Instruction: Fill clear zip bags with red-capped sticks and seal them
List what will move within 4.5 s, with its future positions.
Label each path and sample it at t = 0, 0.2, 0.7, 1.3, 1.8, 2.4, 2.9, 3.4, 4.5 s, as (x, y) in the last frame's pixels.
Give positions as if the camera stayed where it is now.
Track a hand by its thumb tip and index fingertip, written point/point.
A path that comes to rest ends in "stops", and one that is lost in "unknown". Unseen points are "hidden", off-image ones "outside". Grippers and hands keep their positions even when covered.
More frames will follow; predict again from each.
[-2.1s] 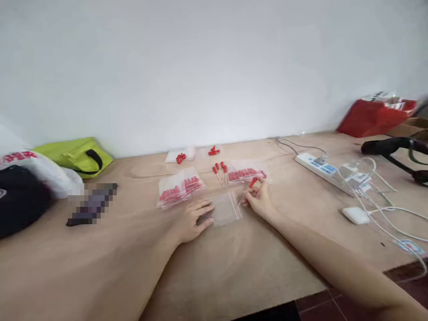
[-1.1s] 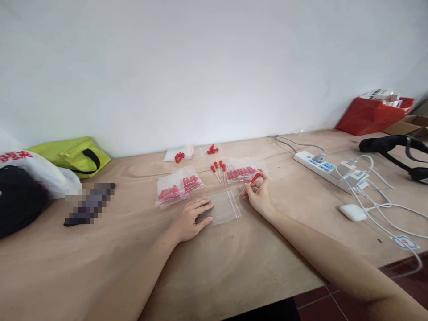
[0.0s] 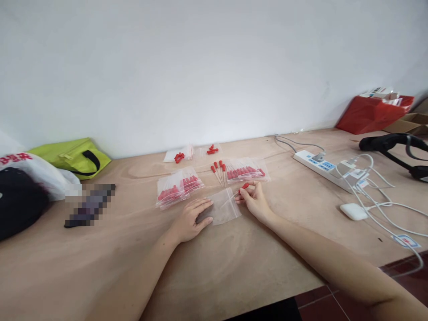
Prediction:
red-capped stick: (241, 190) (233, 197) (222, 210) stops
red-capped stick: (225, 172) (225, 172) (225, 172) (225, 172) (222, 168) (251, 182) (234, 196) (224, 206) (224, 207)
red-capped stick: (221, 168) (221, 168) (221, 168) (221, 168) (221, 168) (221, 168) (221, 168) (221, 168) (231, 160)
left hand: (211, 219)/(214, 203) (211, 218)/(214, 204) (211, 217)/(215, 206) (210, 217)/(214, 212) (210, 220)/(215, 215) (210, 219)/(215, 213) (211, 219)/(214, 203) (211, 219)/(214, 205) (210, 219)/(214, 211)
right hand: (240, 188)/(247, 185) (232, 198)/(238, 195) (227, 208)/(228, 209) (233, 175)/(230, 176) (221, 167)/(224, 161) (249, 180)/(255, 169) (240, 189)/(243, 187) (232, 203)/(232, 204) (229, 164)/(232, 151)

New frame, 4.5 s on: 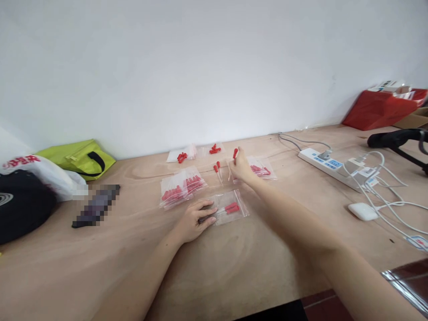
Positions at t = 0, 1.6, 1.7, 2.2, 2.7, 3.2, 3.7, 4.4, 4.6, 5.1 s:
red-capped stick: (234, 160) (227, 203) (228, 204) hidden hidden hidden hidden hidden hidden hidden
red-capped stick: (219, 169) (219, 169) (219, 169) (219, 169) (229, 161) (254, 180) (246, 189) (229, 200) (227, 202) hidden
right hand: (232, 164)/(235, 150) (233, 200)/(232, 202) (233, 199)/(232, 201) (225, 172)/(223, 174) (227, 167)/(230, 157) (250, 182)/(260, 171) (248, 184)/(254, 183) (236, 195)/(234, 198) (237, 182)/(235, 183) (221, 173)/(219, 164)

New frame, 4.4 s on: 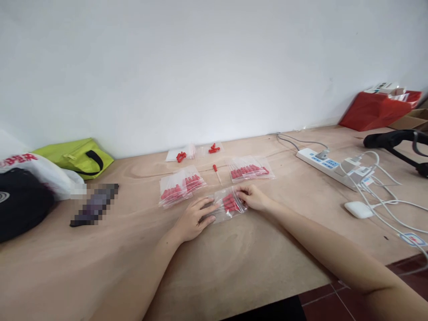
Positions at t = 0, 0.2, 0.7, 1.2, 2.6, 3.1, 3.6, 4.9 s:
red-capped stick: (217, 172) (217, 172) (217, 166) (257, 179) (225, 197) hidden hidden hidden
clear zip bag: (226, 203) (226, 204) (227, 205) (227, 204) (225, 205) (227, 207) (229, 202) (222, 185)
left hand: (213, 217)/(220, 206) (213, 217)/(221, 210) (212, 219)/(221, 211) (212, 217)/(221, 209) (213, 217)/(219, 201) (212, 216)/(220, 208) (215, 214)/(219, 204) (216, 200)/(219, 198)
right hand: (235, 194)/(232, 197) (236, 182)/(234, 182) (220, 172)/(218, 164) (252, 179)/(263, 168) (231, 193)/(230, 195) (234, 196)/(239, 198) (244, 201)/(244, 192) (233, 198)/(231, 195)

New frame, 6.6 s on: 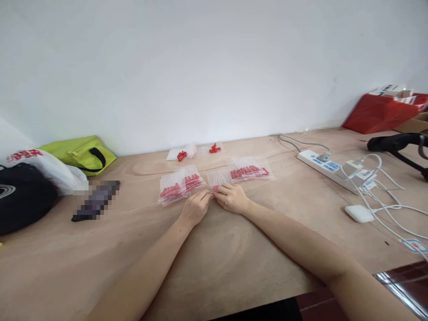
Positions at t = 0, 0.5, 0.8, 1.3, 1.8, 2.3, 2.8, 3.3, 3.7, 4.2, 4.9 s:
clear zip bag: (218, 185) (217, 185) (219, 185) (219, 185) (220, 183) (207, 174) (204, 178) stops
zip bag of red-capped sticks: (241, 169) (241, 169) (241, 169) (241, 169) (241, 169) (241, 171) (240, 173) (226, 184) stops
pile of filled zip bags: (181, 184) (181, 184) (181, 184) (181, 184) (181, 184) (175, 184) (167, 185) stops
left hand: (211, 197)/(214, 197) (208, 198)/(214, 198) (209, 198)/(214, 199) (209, 198)/(212, 200) (220, 197)/(228, 190) (209, 182)/(214, 177) (214, 195)/(216, 184) (221, 198)/(224, 194) stops
right hand: (215, 196)/(216, 197) (218, 195)/(220, 196) (229, 192)/(230, 193) (232, 193)/(240, 193) (251, 176)/(248, 171) (254, 175)/(248, 169) (250, 180)/(241, 175) (232, 197)/(225, 195) (241, 191)/(238, 191) (234, 193)/(232, 194) (233, 192)/(233, 195)

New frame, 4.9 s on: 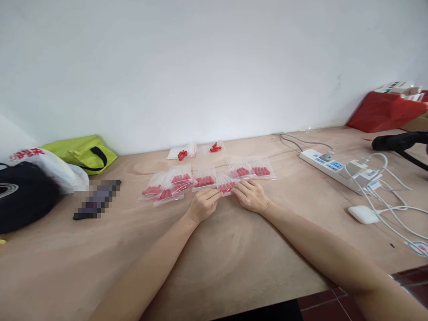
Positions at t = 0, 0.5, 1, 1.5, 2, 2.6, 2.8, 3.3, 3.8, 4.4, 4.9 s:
zip bag of red-capped sticks: (227, 184) (229, 183) (229, 176) (219, 173) (224, 171) stops
zip bag of red-capped sticks: (240, 169) (240, 169) (240, 169) (239, 170) (241, 170) (252, 191) (246, 203) (230, 196) (228, 195) stops
left hand: (219, 196)/(225, 196) (219, 196)/(223, 196) (216, 188)/(212, 178) (211, 190)/(209, 180) (215, 193)/(221, 185) (221, 193)/(225, 184) (223, 192)/(227, 182) (229, 218)/(233, 207) (223, 209)/(228, 206) (216, 208)/(220, 209) (217, 209)/(222, 208)
right hand: (234, 191)/(233, 194) (244, 187)/(244, 189) (236, 183)/(232, 179) (229, 184)/(227, 176) (253, 175)/(249, 170) (269, 198)/(267, 201) (265, 209)/(263, 211) (248, 207)/(237, 200) (240, 203)/(236, 201) (247, 203)/(242, 206) (223, 206)/(223, 209)

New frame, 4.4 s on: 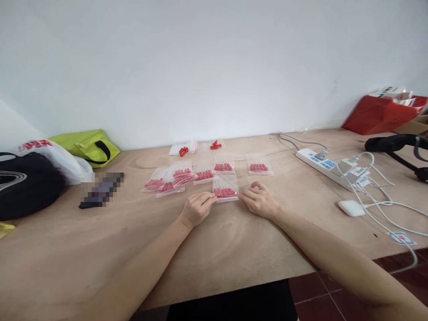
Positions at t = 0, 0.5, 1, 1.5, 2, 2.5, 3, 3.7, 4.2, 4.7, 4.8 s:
zip bag of red-capped sticks: (225, 187) (225, 186) (226, 188) (230, 189) (255, 175) (240, 163) (236, 163) stops
zip bag of red-capped sticks: (258, 165) (258, 165) (258, 165) (258, 165) (258, 165) (258, 165) (258, 166) (271, 164) (231, 173) (227, 185) (227, 186)
left hand: (215, 200)/(218, 201) (216, 200)/(221, 200) (215, 201)/(220, 202) (219, 202)/(222, 205) (220, 182)/(219, 170) (224, 181)/(225, 179) (213, 183)/(209, 172) (212, 183)/(204, 172) (220, 195)/(217, 176) (218, 194)/(227, 187) (215, 194)/(226, 189)
right hand: (244, 196)/(239, 199) (221, 198)/(221, 202) (235, 197)/(232, 200) (240, 200)/(239, 196) (267, 172)/(259, 175) (241, 162)/(237, 157) (251, 174)/(252, 165) (277, 160)/(272, 158) (238, 178)/(231, 173) (230, 195)/(227, 185) (232, 196)/(229, 185)

